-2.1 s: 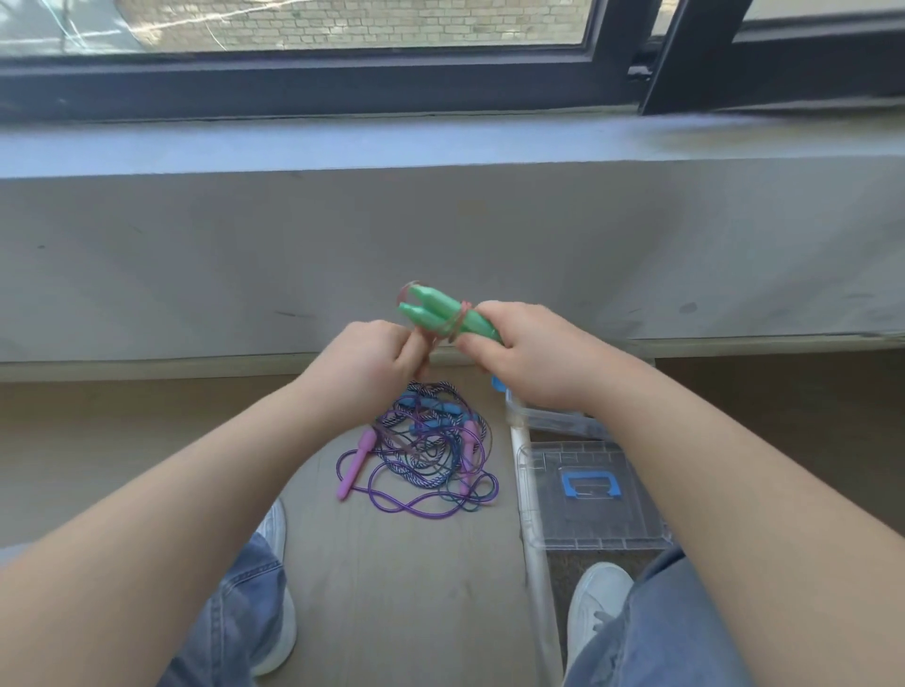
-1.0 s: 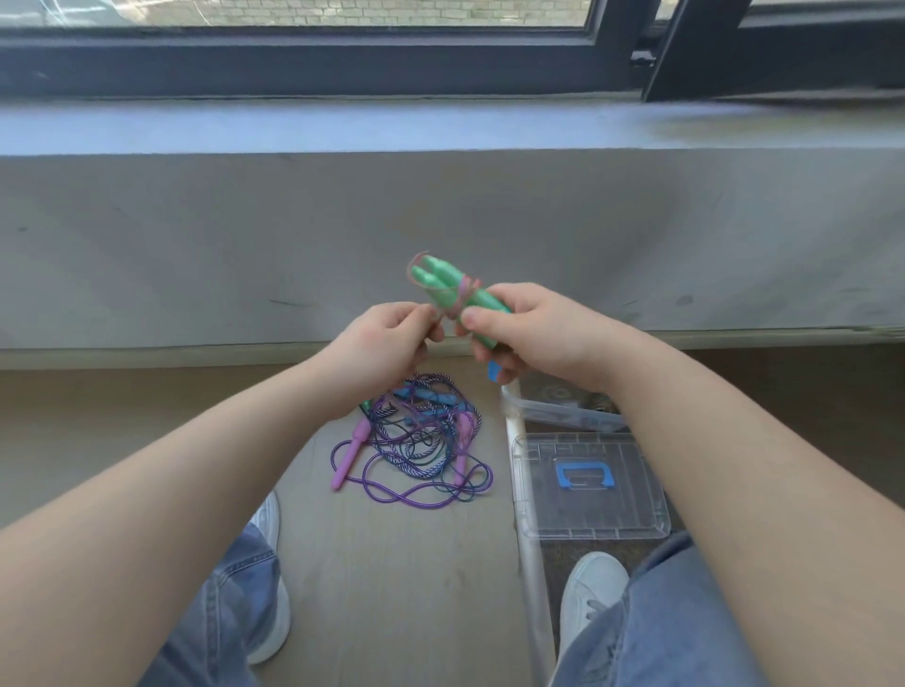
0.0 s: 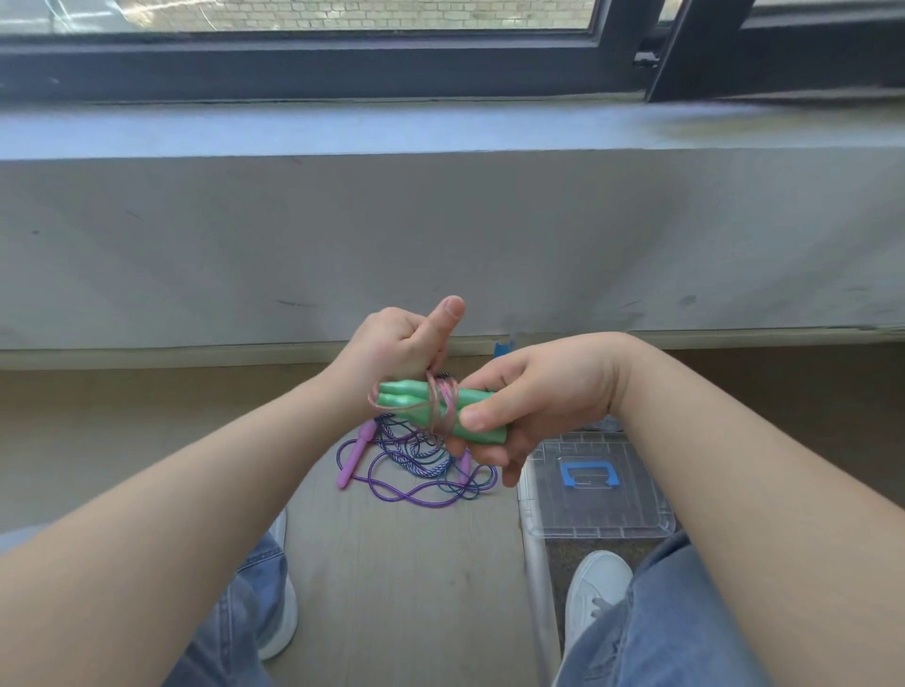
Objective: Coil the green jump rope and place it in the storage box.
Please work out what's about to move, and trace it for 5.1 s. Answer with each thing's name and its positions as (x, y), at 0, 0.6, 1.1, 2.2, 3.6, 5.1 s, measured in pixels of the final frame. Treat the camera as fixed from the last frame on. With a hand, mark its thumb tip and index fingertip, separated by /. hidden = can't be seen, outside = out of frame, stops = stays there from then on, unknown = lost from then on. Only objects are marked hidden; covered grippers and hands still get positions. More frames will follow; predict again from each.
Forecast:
green jump rope with pinkish-brown cord: (441, 407) (460, 277) (433, 432) (455, 303) (442, 397) (458, 299)
left hand: (458, 292)/(425, 370) (439, 302)/(430, 361) (461, 325)/(397, 350) (438, 319)/(408, 364) (460, 337)/(415, 336) (423, 280)/(430, 270)
right hand: (461, 424)/(457, 452) (458, 300)/(449, 318) (455, 450)/(458, 464) (459, 315)/(464, 344) (448, 412)/(478, 421) (459, 327)/(458, 254)

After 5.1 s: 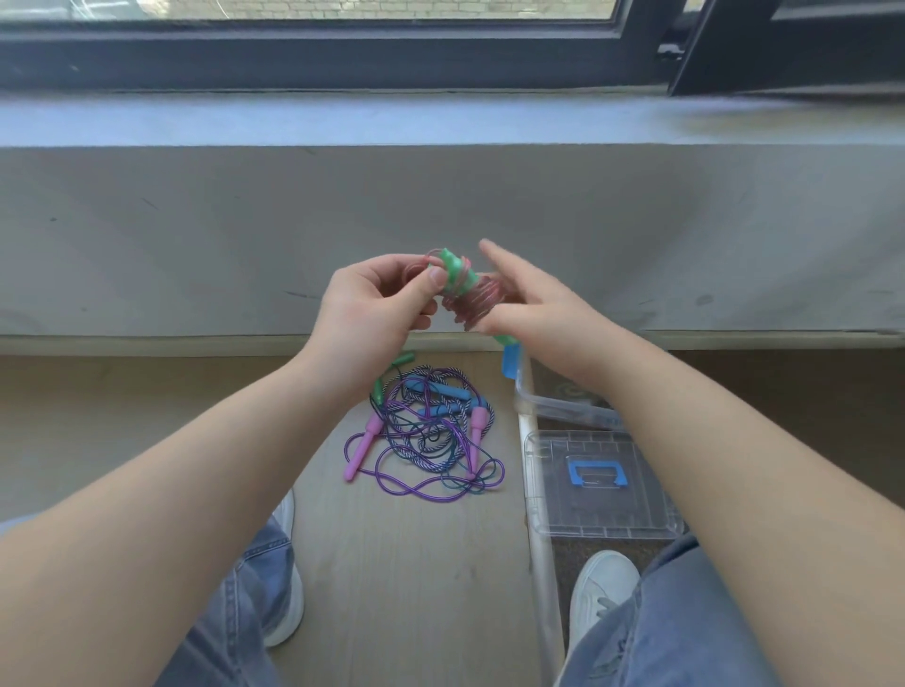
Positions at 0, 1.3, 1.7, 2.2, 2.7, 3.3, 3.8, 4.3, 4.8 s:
green jump rope with pinkish-brown cord: (472, 293) (475, 333) (472, 335) (476, 331) (472, 352) (469, 359) (479, 347) (476, 365) (480, 363)
left hand: (438, 273)/(445, 264) (469, 302)/(472, 280) (457, 287)/(469, 283) (472, 304)/(483, 293) (471, 300)/(465, 271) (469, 301)/(474, 295) (465, 296)/(472, 291) (473, 311)/(480, 303) (473, 306)/(479, 307)
right hand: (474, 322)/(473, 248) (478, 271)/(482, 273) (477, 281)/(493, 267) (487, 283)/(479, 269) (493, 301)/(471, 296) (497, 307)/(479, 298) (486, 284)/(485, 264) (476, 301)/(474, 282) (484, 286)/(498, 269)

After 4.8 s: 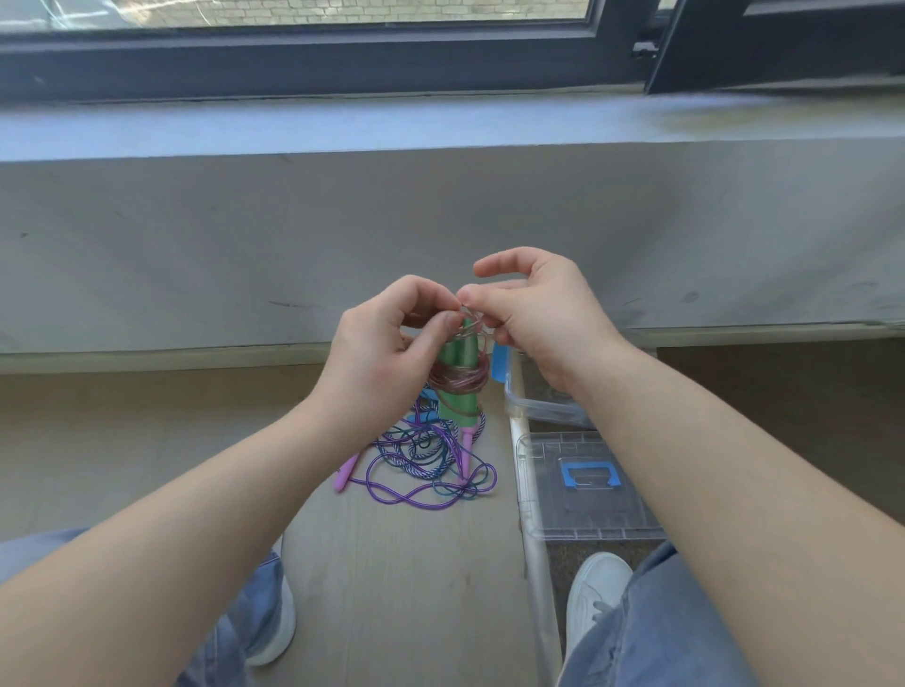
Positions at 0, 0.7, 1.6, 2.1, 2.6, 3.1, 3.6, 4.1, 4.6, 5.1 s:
green jump rope with pinkish-brown cord: (460, 371) (446, 374) (444, 383) (440, 398) (442, 387) (456, 382) (449, 346) (451, 377) (448, 378) (459, 358)
left hand: (450, 313)/(456, 314) (439, 305)/(445, 307) (445, 305)/(453, 307) (451, 330)/(459, 327) (440, 316)/(442, 314) (451, 324)/(455, 316) (422, 299)/(435, 306) (413, 320)/(434, 307) (407, 308)/(406, 287) (417, 304)/(418, 289)
right hand: (462, 292)/(476, 274) (459, 306)/(444, 304) (469, 329)/(448, 294) (474, 352)/(451, 322) (463, 327)/(456, 301) (465, 321)/(472, 289) (442, 309)/(426, 303) (421, 332)/(413, 336) (413, 334)/(415, 338) (427, 376)/(432, 349)

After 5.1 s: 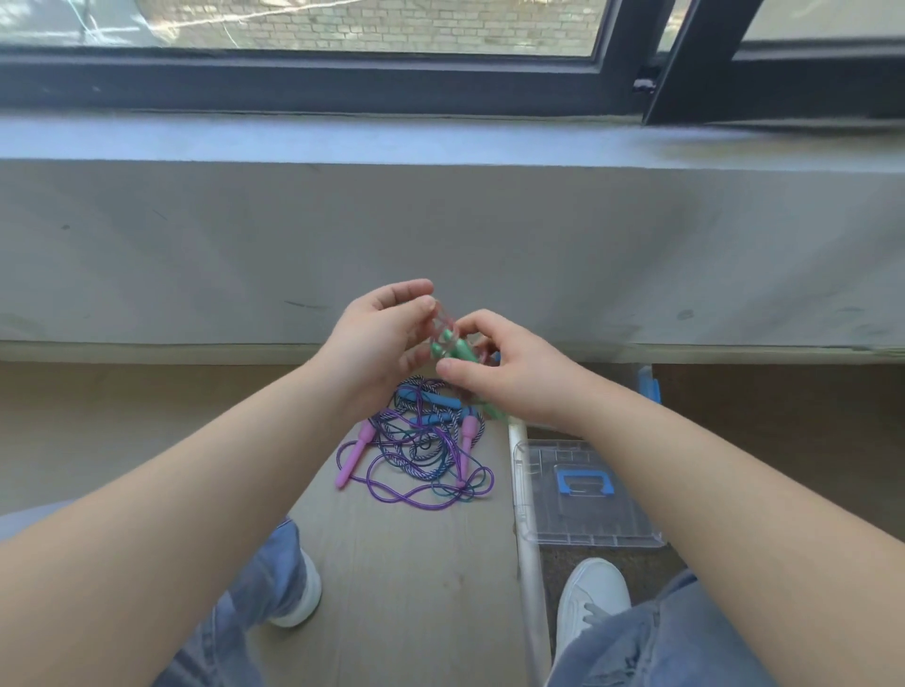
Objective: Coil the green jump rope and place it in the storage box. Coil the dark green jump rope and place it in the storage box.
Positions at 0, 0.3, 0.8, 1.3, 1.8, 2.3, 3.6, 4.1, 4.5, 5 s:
green jump rope with pinkish-brown cord: (464, 357) (498, 373) (567, 391) (537, 382) stops
green jump rope with dark green cord: hidden hidden (375, 388) (375, 388) (375, 388) (375, 388) (436, 399) (458, 331) (497, 321) (530, 258)
left hand: (431, 300)/(432, 286) (464, 318)/(464, 303) (511, 373)/(519, 365) (471, 399)/(478, 391) (410, 422)/(413, 415) (386, 441)/(363, 422) (413, 373)/(431, 375) (429, 247)/(444, 254) (413, 267)/(441, 277) (423, 355)/(425, 382)
right hand: (437, 363)/(443, 340) (482, 377)/(489, 348) (568, 367)/(572, 366) (527, 404)/(515, 398) (469, 420)/(470, 419) (446, 423)/(451, 417) (422, 424)/(419, 360) (452, 359)/(449, 373) (500, 319)/(490, 324) (524, 243)/(512, 246)

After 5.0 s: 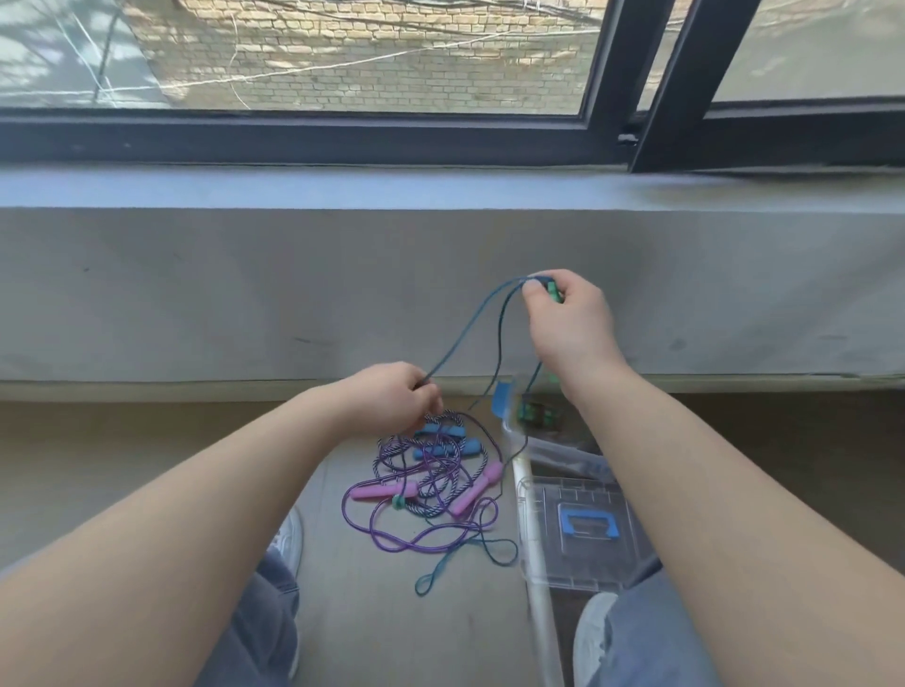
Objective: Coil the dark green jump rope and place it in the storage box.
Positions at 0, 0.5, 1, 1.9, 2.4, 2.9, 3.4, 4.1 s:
green jump rope with dark green cord: (532, 293) (492, 364) (449, 395) (469, 397) (482, 383) (466, 372) (461, 380) (449, 342)
left hand: (435, 385)/(437, 411) (443, 331)/(463, 333) (397, 312)/(413, 287) (384, 285)/(394, 287) (422, 323)/(390, 310) (427, 286)/(410, 341) (420, 285)/(413, 340) (401, 265)/(402, 323)
right hand: (529, 279)/(518, 281) (505, 321)/(495, 342) (429, 421)/(427, 414) (434, 380)/(442, 392) (444, 345)/(449, 355) (439, 368)/(442, 380) (444, 377)/(442, 387) (452, 342)/(449, 362)

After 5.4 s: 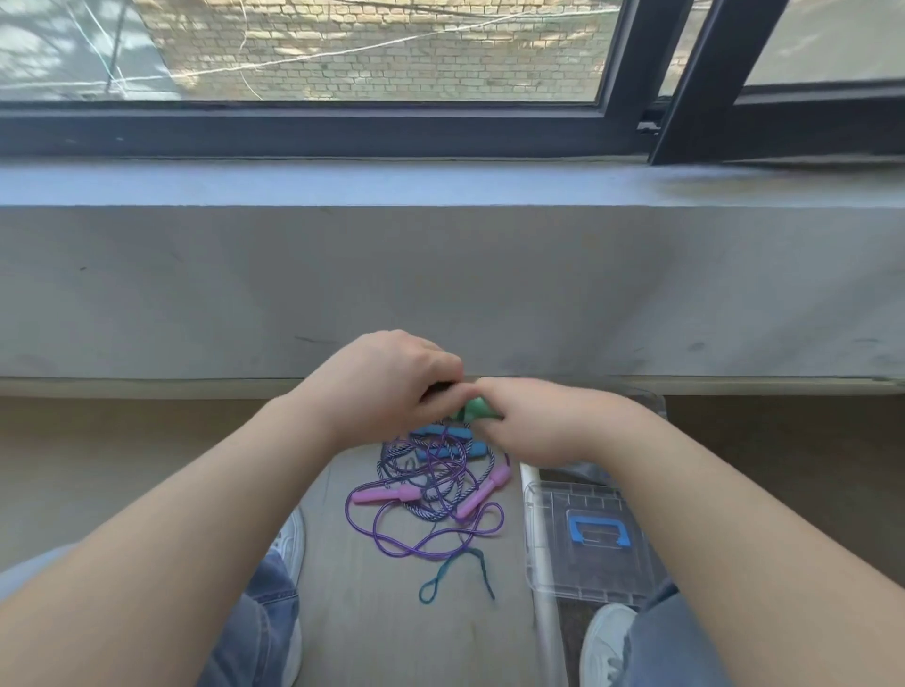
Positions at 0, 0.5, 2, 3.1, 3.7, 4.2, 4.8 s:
green jump rope with dark green cord: (475, 409) (460, 364) (419, 447) (511, 308) (452, 352) (442, 469) (479, 364)
left hand: (473, 384)/(428, 395) (457, 346)/(432, 389) (464, 358)/(397, 371) (471, 363)/(456, 391) (429, 354)/(425, 380) (465, 357)/(418, 378) (472, 383)/(434, 396)
right hand: (471, 416)/(476, 418) (474, 393)/(466, 404) (443, 470)/(455, 474) (509, 327)/(513, 350) (461, 381)/(456, 398) (469, 486)/(482, 479) (483, 384)/(506, 396)

